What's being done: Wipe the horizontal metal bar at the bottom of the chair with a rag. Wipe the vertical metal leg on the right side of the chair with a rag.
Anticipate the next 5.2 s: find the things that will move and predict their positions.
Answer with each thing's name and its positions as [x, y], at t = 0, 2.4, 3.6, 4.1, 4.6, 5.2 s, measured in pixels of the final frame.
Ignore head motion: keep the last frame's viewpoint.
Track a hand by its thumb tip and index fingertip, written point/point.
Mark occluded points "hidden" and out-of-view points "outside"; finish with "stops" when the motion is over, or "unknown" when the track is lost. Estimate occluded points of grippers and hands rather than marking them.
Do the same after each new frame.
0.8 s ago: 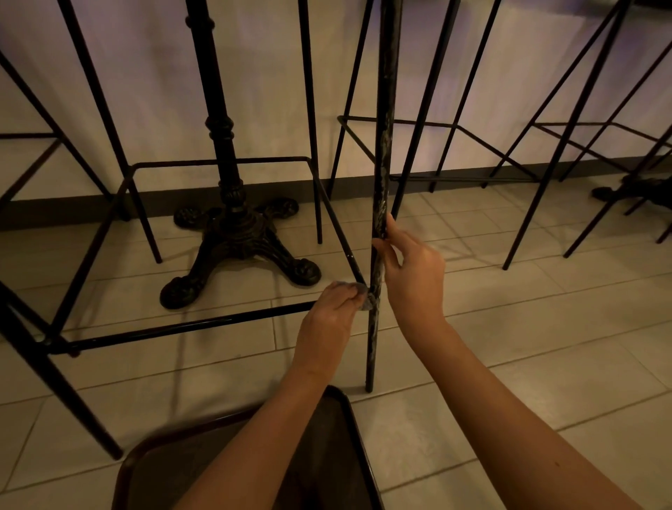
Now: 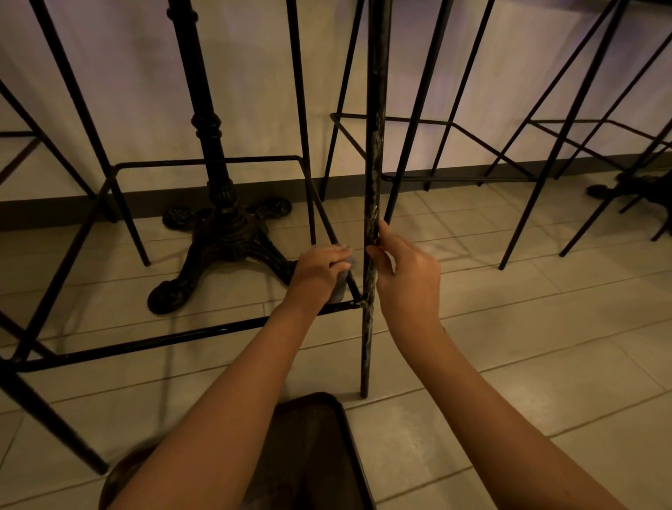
gray rag: [341, 279] [312, 304] hidden [364, 312] [377, 271] [371, 71]
left hand: [343, 264]/[344, 249] [358, 308]/[360, 295] unknown
right hand: [371, 248]/[375, 217] [374, 244]/[378, 214] [378, 256]/[377, 229] [361, 299]/[357, 295] [402, 247]/[398, 230] [412, 18]/outside

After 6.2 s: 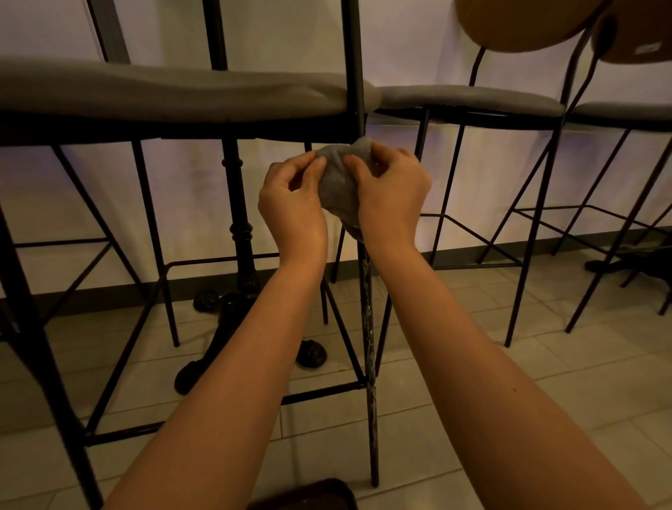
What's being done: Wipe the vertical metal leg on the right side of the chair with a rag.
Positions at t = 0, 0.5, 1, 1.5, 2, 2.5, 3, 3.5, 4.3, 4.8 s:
gray rag: [342, 183] [358, 192] [344, 199] [345, 230] [343, 193] [343, 188] [341, 206] [344, 195] [341, 207] [347, 247]
left hand: [315, 159]/[313, 148] [370, 150]/[368, 112] [359, 118]/[366, 100] [358, 150]/[367, 127] [353, 129]/[364, 109] [358, 125]/[367, 93] [359, 127]/[367, 93] [359, 128]/[365, 94] [360, 125]/[364, 91] [368, 149]/[373, 117]
right hand: [350, 152]/[363, 141] [362, 157]/[360, 145] [353, 160]/[358, 157] [356, 205]/[360, 208] [357, 150]/[359, 153] [357, 143]/[359, 149] [355, 174]/[360, 175] [356, 152]/[358, 159] [355, 168]/[359, 171] [358, 216]/[361, 218]

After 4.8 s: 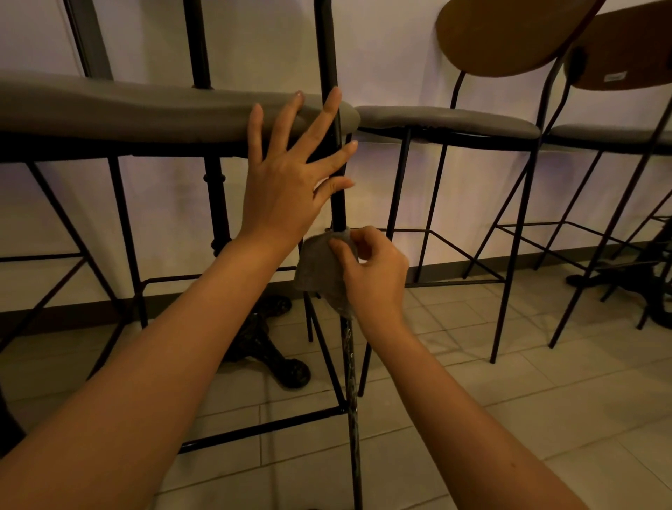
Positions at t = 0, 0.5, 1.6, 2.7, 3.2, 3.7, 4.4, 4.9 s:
gray rag: [326, 269] [327, 287] [327, 280] [333, 332] [333, 326] [331, 310] [336, 306] [337, 351]
left hand: [346, 171]/[350, 140] [341, 208]/[348, 163] [348, 220]/[352, 180] [347, 238]/[344, 186] [348, 247]/[347, 195] [339, 248]/[347, 204] [340, 253]/[344, 210] [343, 257]/[345, 212]
right hand: [336, 238]/[340, 239] [337, 255]/[342, 255] [345, 247]/[348, 233] [341, 314]/[345, 291] [344, 302]/[345, 288] [346, 279]/[342, 276] [346, 271]/[351, 259] [348, 321]/[349, 313]

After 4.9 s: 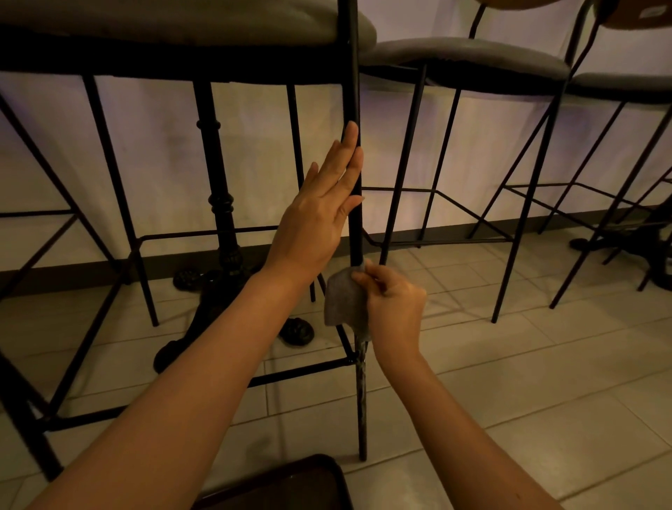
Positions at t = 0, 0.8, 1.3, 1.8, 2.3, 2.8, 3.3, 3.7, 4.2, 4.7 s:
gray rag: [348, 300] [344, 309] [345, 300] [349, 318] [345, 332] [345, 307] [345, 340] [348, 335] [349, 375] [347, 353]
left hand: [357, 195]/[359, 144] [366, 234]/[360, 170] [366, 232]/[359, 172] [367, 234]/[358, 172] [375, 240]/[364, 184] [366, 253]/[359, 196] [363, 254]/[359, 199] [364, 266]/[357, 215] [365, 272]/[358, 220] [363, 278]/[358, 225]
right hand: [359, 270]/[360, 261] [360, 283]/[359, 277] [359, 273]/[361, 261] [361, 292]/[360, 282] [356, 311]/[359, 305] [354, 278]/[359, 272] [356, 318]/[359, 312] [358, 309]/[361, 299] [364, 354]/[362, 349] [363, 330]/[361, 326]

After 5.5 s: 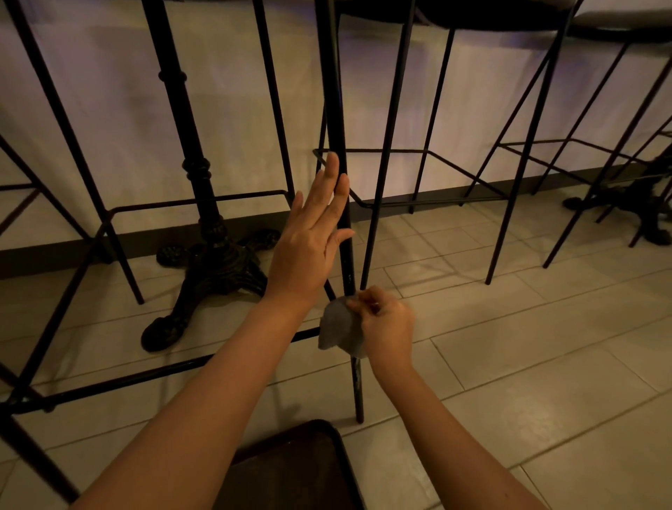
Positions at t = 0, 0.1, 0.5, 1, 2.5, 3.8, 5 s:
gray rag: [342, 326] [343, 318] [342, 323] [347, 315] [338, 322] [338, 338] [340, 352]
left hand: [352, 231]/[342, 170] [352, 233]/[341, 173] [353, 230]/[343, 171] [349, 240]/[342, 177] [356, 245]/[341, 185] [361, 273]/[346, 216] [361, 282]/[345, 227]
right hand: [357, 301]/[353, 300] [355, 288]/[352, 286] [354, 294]/[352, 296] [356, 289]/[355, 282] [356, 302]/[354, 297] [360, 318]/[356, 311] [358, 334]/[357, 324]

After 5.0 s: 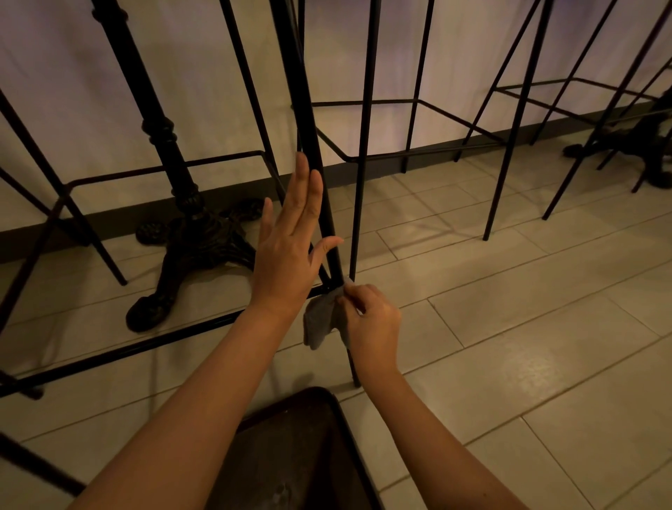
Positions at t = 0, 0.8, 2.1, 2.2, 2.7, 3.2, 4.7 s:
gray rag: [326, 317] [328, 323] [332, 332] [330, 328] [336, 351] [328, 331] [337, 351]
left hand: [341, 237]/[314, 170] [346, 241]/[319, 184] [343, 245]/[317, 189] [342, 246]/[316, 190] [346, 258]/[321, 209] [347, 265]/[323, 212] [347, 265]/[323, 215]
right hand: [344, 296]/[343, 285] [347, 299]/[345, 290] [349, 310]/[345, 302] [349, 303]/[346, 294] [357, 331]/[351, 321] [347, 311]/[345, 304] [351, 341]/[350, 340]

